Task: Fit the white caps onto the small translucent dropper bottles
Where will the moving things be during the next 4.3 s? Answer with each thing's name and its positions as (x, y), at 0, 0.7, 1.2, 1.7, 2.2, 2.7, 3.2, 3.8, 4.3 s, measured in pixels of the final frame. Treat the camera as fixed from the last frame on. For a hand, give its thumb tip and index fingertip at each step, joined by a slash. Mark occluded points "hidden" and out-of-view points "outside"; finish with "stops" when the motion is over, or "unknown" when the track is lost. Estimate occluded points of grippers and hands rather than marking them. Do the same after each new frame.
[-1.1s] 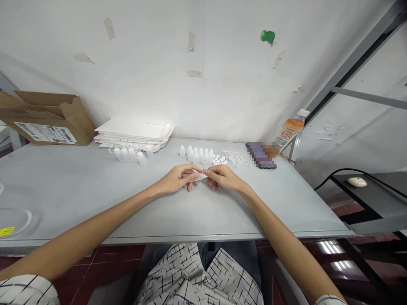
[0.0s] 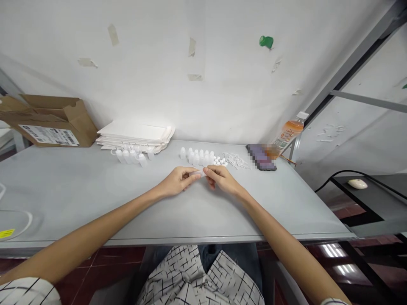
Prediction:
left hand: (201, 175)/(201, 182) (201, 176)/(203, 179) (201, 174)/(197, 185) (201, 176)/(201, 184) (200, 175)/(201, 182) (200, 174)/(203, 171) (200, 180)/(201, 180) (197, 168)/(202, 176) (194, 170)/(195, 176)
right hand: (203, 168)/(212, 180) (204, 170)/(207, 179) (203, 169)/(209, 183) (202, 171)/(209, 183) (202, 171)/(208, 182) (203, 166)/(206, 180) (200, 172)/(206, 182) (212, 159)/(212, 171) (202, 176)/(200, 177)

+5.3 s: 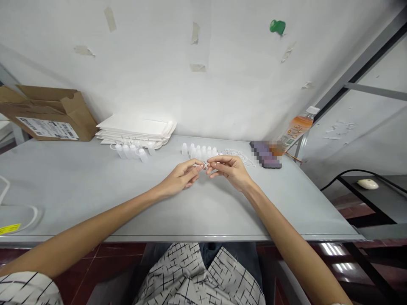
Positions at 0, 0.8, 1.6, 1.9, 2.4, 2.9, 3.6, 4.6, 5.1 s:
translucent dropper bottle with white cap: (198, 168) (199, 169) (198, 169) (198, 170) (198, 170) (197, 174) (197, 170) (143, 169) (110, 164)
left hand: (203, 166)/(205, 170) (202, 169)/(205, 173) (201, 168)/(203, 176) (202, 168)/(202, 177) (202, 169)/(202, 178) (202, 171)/(199, 182) (196, 167)/(192, 179) (152, 170)/(147, 165) (120, 165)/(115, 162)
right hand: (211, 165)/(208, 162) (208, 163)/(204, 168) (207, 164)/(203, 169) (207, 164)/(203, 169) (207, 165)/(203, 170) (203, 170)/(201, 176) (206, 163)/(200, 170) (219, 155)/(215, 167) (215, 160)/(216, 172)

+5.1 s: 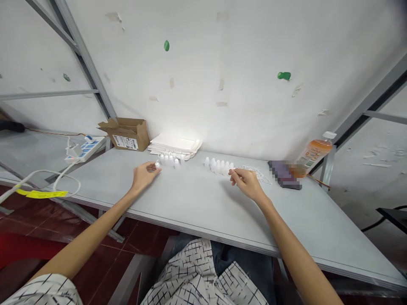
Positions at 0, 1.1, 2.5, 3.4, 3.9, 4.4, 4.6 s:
small white cap with thin tether strap: hidden hidden (253, 173) (248, 171) (244, 171) (234, 176) (234, 177)
left hand: (162, 168)/(158, 166) (159, 161)/(153, 155) (216, 170)/(215, 168) (215, 177)/(210, 175) (218, 174)/(219, 175) (221, 177)/(221, 178) (221, 178)/(221, 178)
right hand: (231, 170)/(231, 181) (230, 171)/(232, 182) (256, 171)/(254, 172) (251, 170)/(249, 172) (246, 170)/(246, 172) (231, 176)/(228, 177) (232, 176)/(229, 177)

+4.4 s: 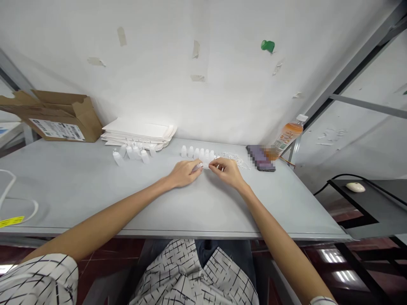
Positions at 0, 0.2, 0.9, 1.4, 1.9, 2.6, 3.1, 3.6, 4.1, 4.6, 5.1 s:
left hand: (200, 168)/(200, 169) (201, 169)/(201, 169) (204, 167)/(204, 167) (205, 169)/(204, 167) (205, 173)/(204, 169) (203, 176)/(203, 170) (203, 170)/(207, 167) (202, 164)/(209, 163) (200, 167)/(207, 161) (202, 168)/(209, 162) (205, 161)/(207, 164)
right hand: (212, 166)/(209, 168) (212, 166)/(209, 168) (208, 169)/(207, 172) (211, 169)/(209, 171) (208, 169)/(205, 173) (205, 167)/(207, 176) (206, 168)/(205, 166) (207, 164)/(202, 163) (205, 167)/(204, 166) (206, 165)/(206, 165) (208, 164)/(208, 161)

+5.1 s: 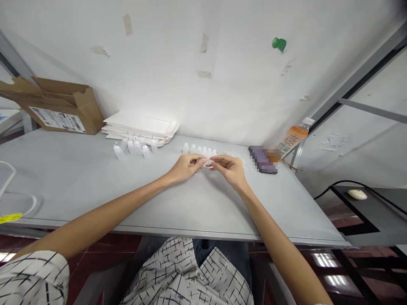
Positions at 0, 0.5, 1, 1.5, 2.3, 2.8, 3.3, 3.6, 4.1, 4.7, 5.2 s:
small white cap with thin tether strap: hidden (211, 164) (213, 162) (214, 163) (214, 159) (218, 159) (220, 162) (216, 166) (218, 161) (216, 163) (216, 164)
right hand: (211, 163)/(211, 160) (211, 164)/(212, 164) (211, 163)/(208, 163) (211, 165)/(207, 165) (212, 161)/(211, 164) (214, 160)/(211, 160) (212, 164)/(210, 163) (210, 168)/(209, 170) (210, 164)/(209, 164) (211, 165)/(210, 162) (210, 165)/(208, 162)

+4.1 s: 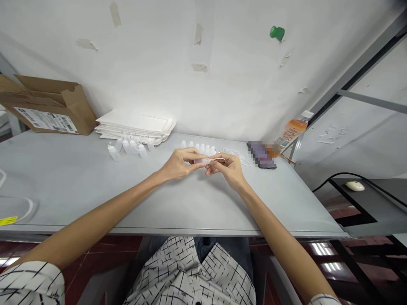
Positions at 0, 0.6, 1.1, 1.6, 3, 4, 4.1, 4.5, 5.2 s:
small white cap with thin tether strap: (217, 158) (215, 160) (215, 162) (218, 163) (211, 159) (208, 159) (208, 158) (208, 160) (210, 161)
left hand: (206, 164)/(210, 158) (206, 164)/(211, 159) (206, 161)/(209, 157) (208, 163)/(211, 159) (203, 156)/(206, 154) (203, 161)/(207, 156) (204, 158)/(208, 154) (204, 161)/(206, 160) (205, 162)/(210, 160)

